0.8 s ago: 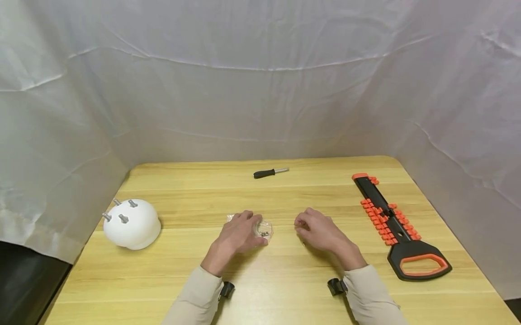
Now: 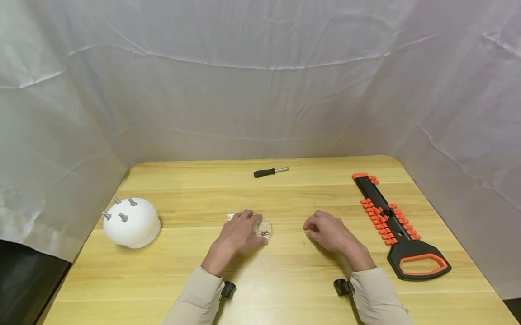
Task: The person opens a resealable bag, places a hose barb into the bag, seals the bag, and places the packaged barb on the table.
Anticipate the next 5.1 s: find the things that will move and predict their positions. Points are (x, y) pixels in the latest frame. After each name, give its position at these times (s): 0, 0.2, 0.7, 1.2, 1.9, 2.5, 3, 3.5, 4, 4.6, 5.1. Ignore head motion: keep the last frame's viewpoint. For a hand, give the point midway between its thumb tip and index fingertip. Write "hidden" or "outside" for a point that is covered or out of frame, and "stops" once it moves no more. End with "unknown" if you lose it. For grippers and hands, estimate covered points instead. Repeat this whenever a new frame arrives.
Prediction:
small metal hose barb: hidden (306, 232) (305, 232) (287, 230) (267, 232) hidden hidden hidden hidden hidden hidden
right hand: (307, 232) (307, 233) (306, 233) (288, 230) (270, 232) (276, 231) (289, 225) (300, 225) (308, 227) stops

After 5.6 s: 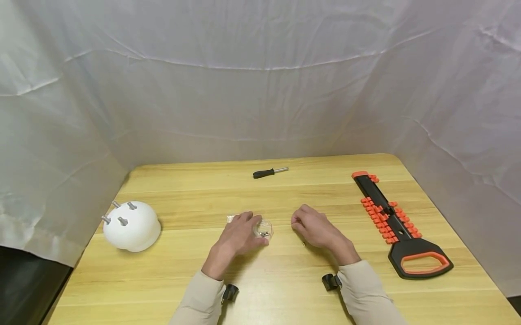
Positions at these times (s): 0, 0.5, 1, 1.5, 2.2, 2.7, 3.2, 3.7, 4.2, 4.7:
small metal hose barb: (293, 226) (275, 227) (266, 232) hidden hidden hidden hidden hidden hidden hidden
small metal hose barb: (304, 243) (304, 243) (304, 243) (304, 243) (304, 243) (304, 243) (305, 243) (302, 242) (290, 235) (279, 233)
right hand: (294, 225) (278, 229) (269, 232) (281, 230) (297, 234) (305, 241) (306, 246) (305, 244) (292, 234) (280, 232)

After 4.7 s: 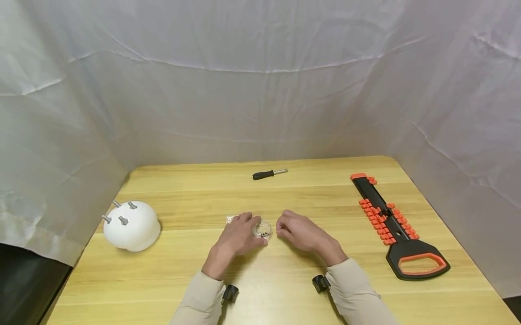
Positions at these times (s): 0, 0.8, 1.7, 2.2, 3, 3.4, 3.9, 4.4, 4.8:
small metal hose barb: (278, 234) (266, 233) hidden hidden hidden hidden hidden hidden hidden
small metal hose barb: hidden hidden hidden hidden (318, 237) (317, 238) (314, 237) (302, 227) (289, 224)
right hand: (279, 232) (268, 232) (294, 231) (306, 232) (319, 237) (319, 239) (316, 237) (303, 228) (291, 227)

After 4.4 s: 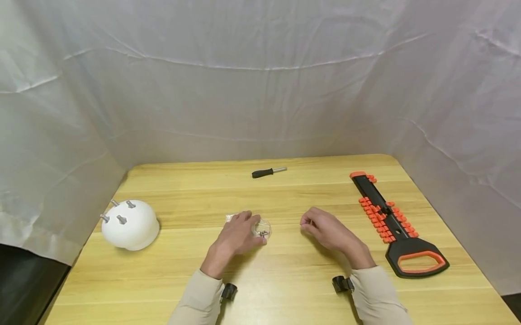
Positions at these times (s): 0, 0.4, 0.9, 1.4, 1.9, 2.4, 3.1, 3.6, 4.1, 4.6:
small metal hose barb: (301, 226) (289, 223) (271, 227) (265, 231) hidden hidden hidden hidden hidden hidden
left hand: (265, 228) (265, 228) (264, 227) (264, 228) (264, 226) (254, 225) (241, 216) (234, 218) (233, 220) (235, 226)
right hand: (303, 227) (291, 226) (273, 230) (267, 232) (270, 231) (266, 239) (267, 242) (267, 244) (270, 243) (278, 239)

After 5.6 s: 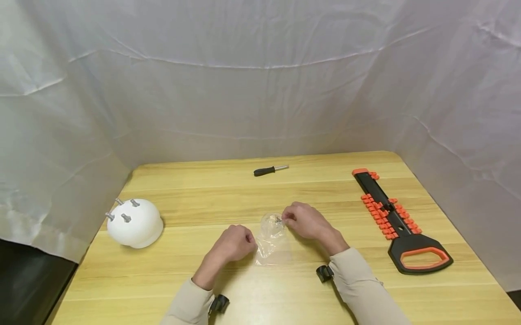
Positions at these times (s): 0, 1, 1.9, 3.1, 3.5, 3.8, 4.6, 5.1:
clear resealable plastic bag: (273, 240) (277, 228) (275, 215) (273, 218) (271, 213) (273, 217) stops
left hand: (254, 247) (263, 239) (265, 220) (254, 203) (254, 203) (256, 201) (261, 203) (263, 203)
right hand: (285, 221) (288, 207) (291, 203) (283, 216) (285, 204) (289, 200) (286, 203) (281, 204)

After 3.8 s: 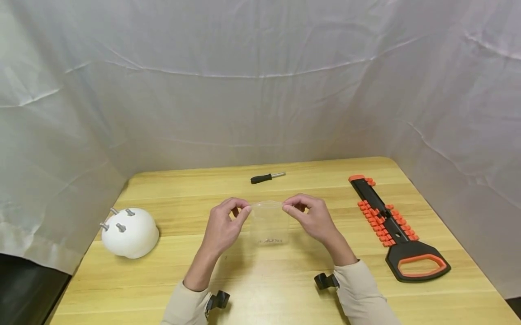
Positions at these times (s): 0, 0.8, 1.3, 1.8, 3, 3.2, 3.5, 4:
clear resealable plastic bag: (269, 224) (269, 225) (269, 225) (269, 227) (268, 229) (268, 226) (271, 231) (270, 235)
right hand: (285, 207) (282, 210) (277, 211) (271, 212) (284, 215) (288, 213) (291, 215) (283, 207)

